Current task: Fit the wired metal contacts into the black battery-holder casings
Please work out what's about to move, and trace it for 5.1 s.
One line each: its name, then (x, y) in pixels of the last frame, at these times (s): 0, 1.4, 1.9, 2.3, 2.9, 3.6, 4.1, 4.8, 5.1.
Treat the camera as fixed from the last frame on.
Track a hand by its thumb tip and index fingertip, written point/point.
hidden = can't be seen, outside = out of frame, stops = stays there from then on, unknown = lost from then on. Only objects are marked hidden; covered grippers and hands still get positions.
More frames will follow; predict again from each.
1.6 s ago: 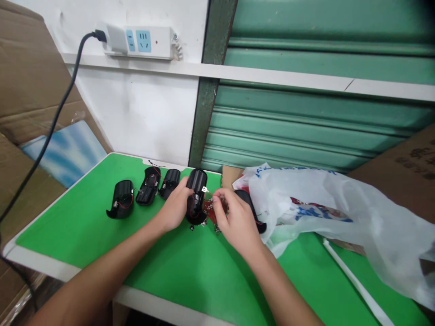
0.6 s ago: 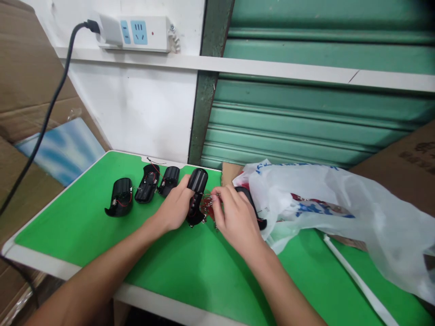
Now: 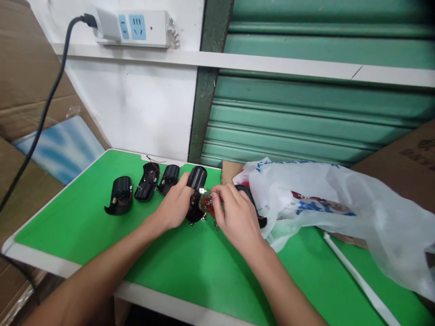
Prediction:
left hand: (191, 189)/(197, 188) (193, 192)/(198, 189) (194, 191)/(200, 190) (196, 192)/(201, 195) (198, 193)/(203, 195) (197, 193)/(202, 197) (196, 192)/(200, 198) (197, 193)/(200, 198) (198, 193)/(202, 194)

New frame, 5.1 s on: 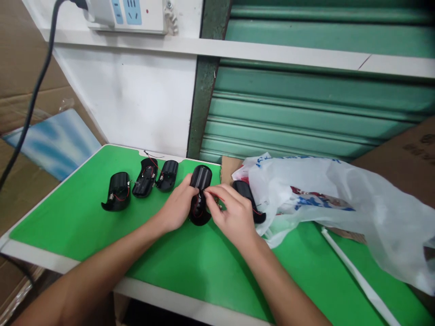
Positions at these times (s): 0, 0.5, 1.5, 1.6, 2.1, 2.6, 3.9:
left hand: (196, 188)/(201, 189) (201, 191)/(205, 169) (206, 187)/(203, 164) (207, 188)/(204, 164) (205, 188)/(204, 166) (204, 189)/(203, 167) (206, 187)/(206, 161)
right hand: (208, 193)/(203, 194) (218, 186)/(214, 173) (208, 189)/(201, 179) (208, 189)/(201, 180) (207, 189)/(200, 176) (207, 189)/(200, 178) (212, 190)/(205, 173)

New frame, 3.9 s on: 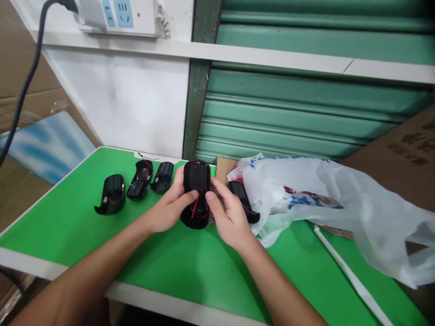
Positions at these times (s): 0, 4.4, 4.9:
left hand: (200, 189)/(200, 163) (225, 246)/(241, 242) unknown

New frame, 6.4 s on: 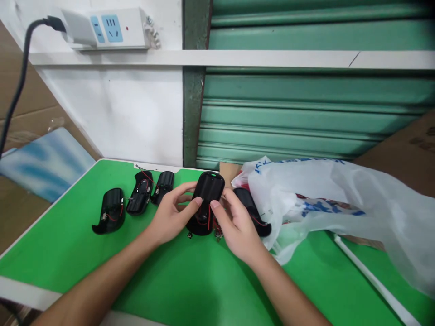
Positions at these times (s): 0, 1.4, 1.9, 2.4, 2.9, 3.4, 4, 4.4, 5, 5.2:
black battery-holder casing: (251, 210) (251, 210) (251, 210) (251, 210) (251, 204) (209, 211) (195, 208) (196, 206) (200, 219) (201, 217)
left hand: (204, 199)/(205, 186) (196, 201)/(204, 201) (199, 207)/(200, 209) (213, 233)/(218, 223) (209, 214)/(216, 217) (189, 182)/(213, 206) (198, 197)/(200, 193) (196, 209)/(201, 186) (188, 183)/(211, 192) (205, 199)/(216, 226)

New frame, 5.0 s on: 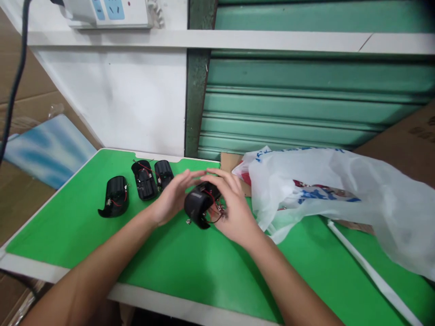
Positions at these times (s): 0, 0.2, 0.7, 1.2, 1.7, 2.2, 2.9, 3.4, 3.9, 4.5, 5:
black battery-holder casing: (202, 203) (202, 201) (193, 181) (200, 190) (199, 191) (196, 189) (197, 188) (200, 191) (200, 192) (199, 191) (197, 189)
left hand: (191, 168)/(212, 178) (207, 183)/(217, 209) (188, 165)/(194, 164) (199, 178)/(201, 168) (194, 176)/(200, 170) (192, 172)/(202, 171) (193, 173)/(200, 167) (197, 176)/(208, 170) (196, 177)/(207, 171) (198, 178)/(210, 171) (194, 179)/(205, 169)
right hand: (212, 203)/(198, 182) (215, 202)/(202, 170) (215, 195)/(211, 183) (208, 186)/(216, 183) (210, 190)/(200, 186) (212, 190)/(204, 185) (214, 191)/(209, 199) (211, 194)/(210, 205) (209, 195)/(210, 206) (210, 196)/(211, 209) (215, 188)/(218, 201)

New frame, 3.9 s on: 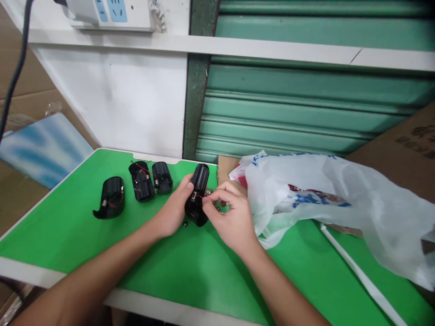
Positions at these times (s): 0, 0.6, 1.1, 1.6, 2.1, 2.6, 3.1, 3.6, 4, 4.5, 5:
black battery-holder casing: (197, 195) (197, 193) (195, 191) (193, 190) (192, 190) (194, 193) (190, 194) (187, 192) (195, 203) stops
left hand: (194, 180)/(204, 173) (195, 180)/(207, 173) (191, 182)/(203, 172) (190, 181)/(201, 174) (188, 180)/(197, 171) (190, 183)/(201, 174) (186, 179)/(198, 180) (184, 178)/(194, 181) (191, 188)/(206, 190) (192, 188)/(206, 191) (194, 189)/(207, 197)
right hand: (206, 198)/(206, 209) (207, 199)/(207, 211) (212, 191)/(215, 204) (211, 192)/(212, 204) (210, 197)/(210, 208) (208, 200)/(209, 211) (209, 201)/(210, 213) (211, 198)/(212, 208) (204, 203)/(206, 216) stops

